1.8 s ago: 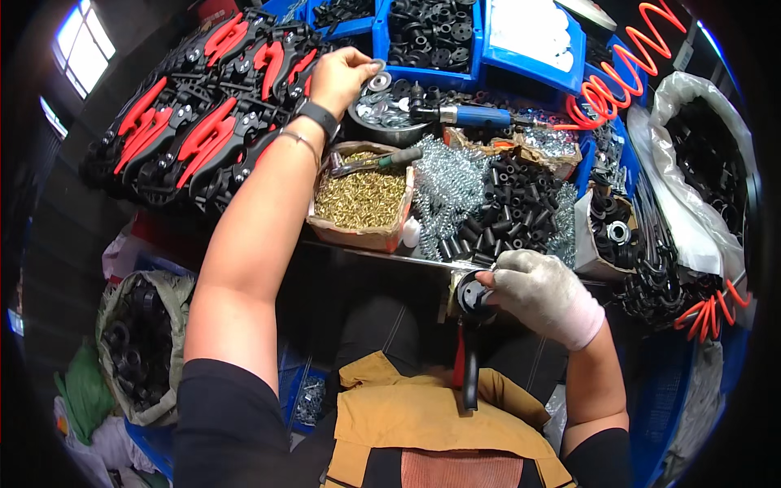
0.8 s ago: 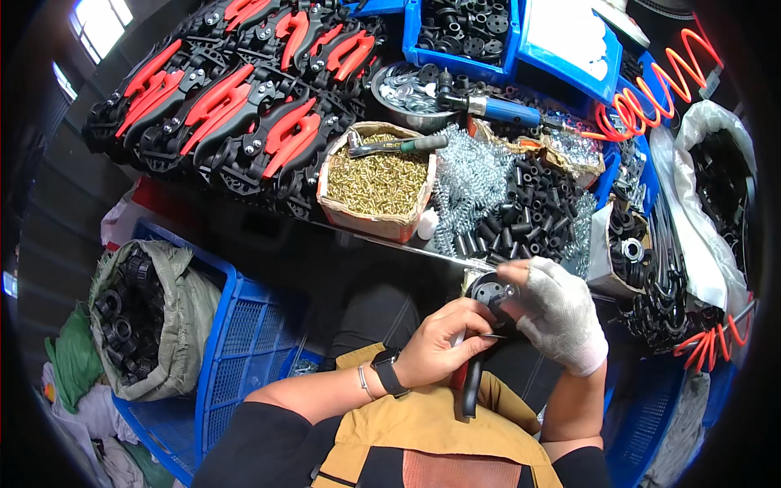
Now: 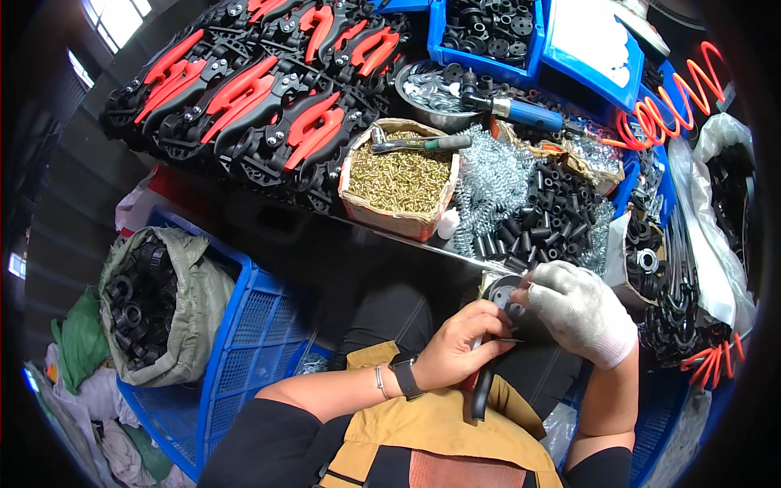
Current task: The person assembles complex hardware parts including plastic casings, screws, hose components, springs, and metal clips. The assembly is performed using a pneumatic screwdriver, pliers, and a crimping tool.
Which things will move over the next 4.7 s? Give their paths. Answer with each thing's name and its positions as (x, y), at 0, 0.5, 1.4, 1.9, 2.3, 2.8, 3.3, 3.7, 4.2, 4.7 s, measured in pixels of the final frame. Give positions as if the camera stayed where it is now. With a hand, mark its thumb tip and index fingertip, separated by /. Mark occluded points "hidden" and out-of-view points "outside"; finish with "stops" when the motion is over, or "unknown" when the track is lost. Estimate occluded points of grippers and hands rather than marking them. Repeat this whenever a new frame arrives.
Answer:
black and red caulking gun with hooked rod: (486, 364) (488, 362) (494, 350) (489, 351) (493, 347) (487, 356) (488, 352) (483, 355) (483, 342) (504, 333)
round silver plunger disc: (506, 340) (508, 341) (500, 324) (499, 313) (515, 304) (522, 295) (513, 298) (514, 296) (517, 307) (521, 303)
left hand: (504, 347)/(504, 337) (503, 349)/(504, 340) (497, 327)/(503, 311) (498, 329)/(501, 303) (513, 322)/(520, 293) (531, 319)/(534, 269) (514, 321)/(520, 271) (515, 316)/(520, 273) (404, 123)/(394, 126) (416, 129)/(406, 144)
right hand: (536, 311)/(529, 298) (519, 308)/(523, 286) (590, 310)/(550, 304) (560, 290)/(546, 285) (615, 153)/(611, 159) (582, 149)/(585, 149) (528, 321)/(535, 296) (525, 322)/(528, 299) (495, 340)/(522, 280) (527, 335)/(532, 304)

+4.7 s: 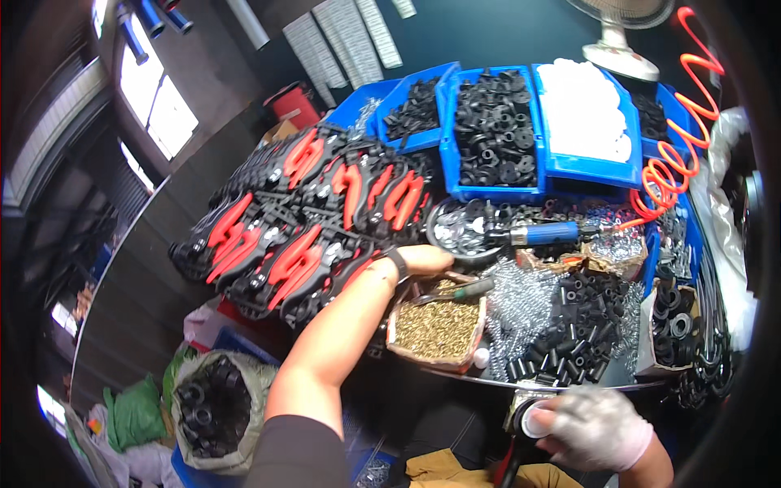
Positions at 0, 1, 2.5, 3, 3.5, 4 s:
black and red caulking gun with hooked rod: (519, 445) (512, 436) (538, 388) (601, 424) (576, 478) (569, 479)
round silver plunger disc: (535, 420) (533, 400) (252, 233) (410, 275) (592, 369) (607, 328)
left hand: (450, 266)/(444, 279) (542, 434)/(548, 393) (549, 442)/(553, 429) (582, 482)/(585, 473) (552, 487)/(571, 449) outside/(579, 465)
right hand: (543, 443)/(542, 420) (546, 435)/(570, 398) (724, 269)/(730, 242) (615, 448)/(646, 425) outside outside

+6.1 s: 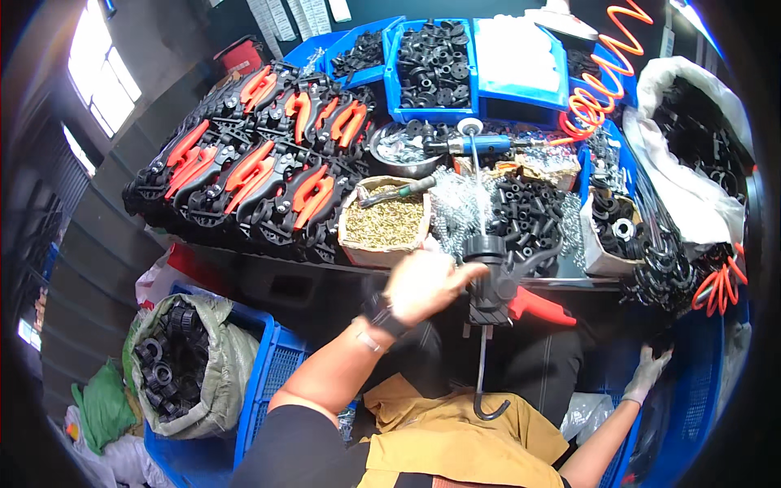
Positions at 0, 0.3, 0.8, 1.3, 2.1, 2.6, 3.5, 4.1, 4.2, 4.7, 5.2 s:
black pneumatic screwdriver: (660, 342) (651, 330) (670, 379) (607, 371) (582, 298) (533, 244) (556, 357) (640, 338) (639, 286) (583, 231) (615, 352)
left hand: (458, 273)/(448, 258) (417, 239)/(420, 220) (360, 183)/(367, 185) (439, 310)/(453, 326) (410, 288)/(424, 293) (492, 302)/(487, 310) (453, 335)/(470, 332) (419, 311)/(437, 323) (385, 305)/(393, 303) (468, 294)/(469, 287) (469, 325)/(481, 343)
right hand: (651, 346)/(671, 344) (646, 321)/(669, 328) (680, 379)/(698, 337) (591, 394)/(670, 296) (552, 301)/(630, 210) (484, 249)/(536, 181) (501, 353)/(557, 285) (605, 349)/(664, 265) (605, 282)/(655, 212) (525, 241)/(553, 194) (587, 383)/(671, 278)

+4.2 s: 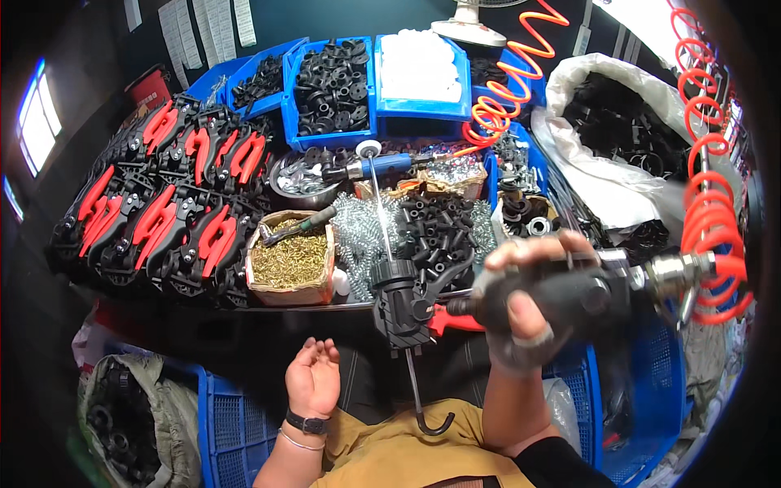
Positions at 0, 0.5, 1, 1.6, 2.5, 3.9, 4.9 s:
black and red caulking gun with hooked rod: (404, 307) (407, 299) (407, 306) (407, 306) (403, 302) (579, 387) (571, 435)
round silver plunger disc: (367, 149) (366, 146) (365, 164) (365, 164) (342, 170) hidden hidden
black pneumatic screwdriver: (561, 299) (493, 247) (544, 372) (553, 384) (481, 328) hidden hidden
left hand: (306, 341)/(313, 338) (384, 321)/(385, 313) (391, 352)/(408, 367) (339, 337)/(375, 346) (398, 307)/(391, 336) (549, 403)/(564, 316) (537, 436)/(583, 426)
right hand: (521, 303)/(571, 221) (432, 264)/(457, 214) (518, 406)/(597, 289) (528, 408)/(582, 305) (420, 342)/(468, 253) outside unknown

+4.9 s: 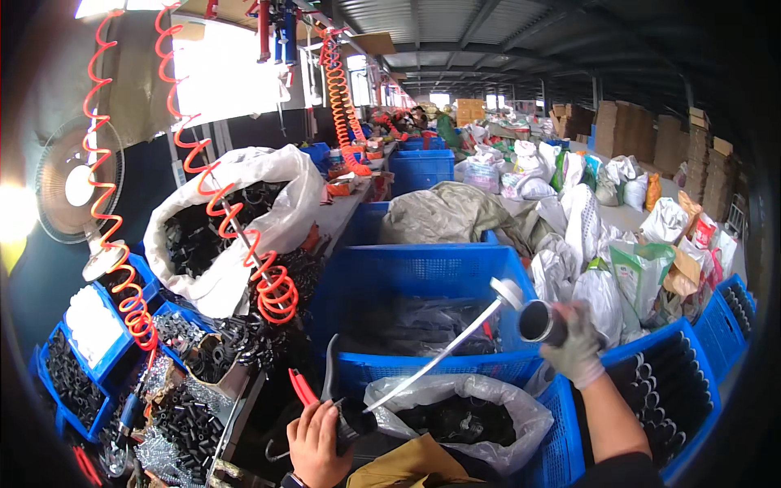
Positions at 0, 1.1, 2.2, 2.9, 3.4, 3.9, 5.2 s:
black and red caulking gun with hooked rod: (336, 421) (240, 372) (125, 468) outside hidden (97, 402) (160, 326)
black barrel tube: (543, 323) (304, 404) (237, 470) (253, 483) (227, 480) (194, 485) (203, 423)
black ribbed end cap: hidden hidden hidden (333, 431) (299, 429) hidden hidden
left hand: (342, 440)/(334, 409) (289, 402)/(251, 373) outside/(136, 465) unknown
right hand: (545, 348)/(559, 305) (316, 426)/(294, 378) (283, 399)/(280, 381) (341, 444)/(338, 444) (328, 460)/(295, 426) (295, 483)/(287, 480) (283, 401)/(272, 346)

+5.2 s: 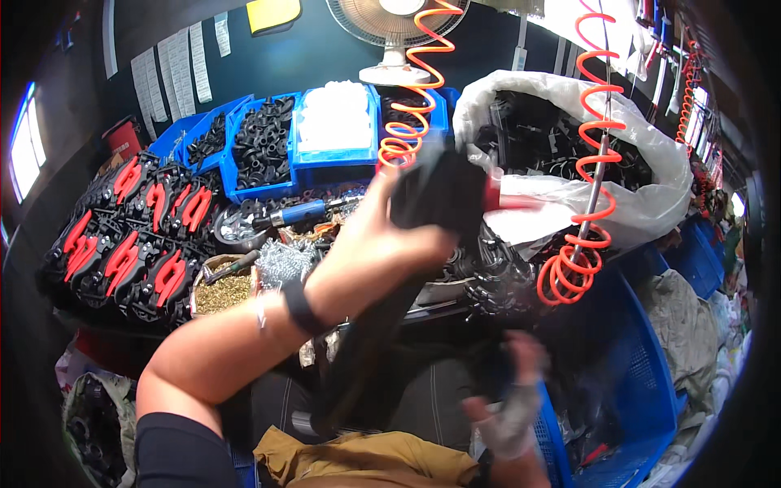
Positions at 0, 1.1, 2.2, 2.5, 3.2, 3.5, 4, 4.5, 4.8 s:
black and red caulking gun with hooked rod: (439, 195) (651, 373) (570, 256) (514, 295) (616, 171) (498, 125) (658, 218) (586, 377) (584, 385)
black barrel tube: (366, 348) (546, 408) (554, 425) (523, 434) (560, 358) (458, 325) (573, 333) (613, 407) (599, 425)
clear plastic sleeve bag: hidden (552, 200) (512, 182) (522, 313) (562, 276) (467, 257) (607, 302) (601, 400) (594, 410)
left hand: (463, 266)/(445, 192) (549, 200)/(550, 171) (444, 152)/(527, 102) (516, 437)/(573, 435) (435, 461)/(445, 455) (438, 407)/(437, 358) (578, 417)/(587, 357) (548, 429)/(570, 399) (506, 438)/(531, 419)
right hand: (469, 398)/(532, 340) (480, 405)/(501, 394) outside/(521, 472) outside (523, 455)/(494, 433) (405, 420)/(411, 399) outside/(514, 480) (621, 411)/(625, 397) (596, 420)/(603, 408)

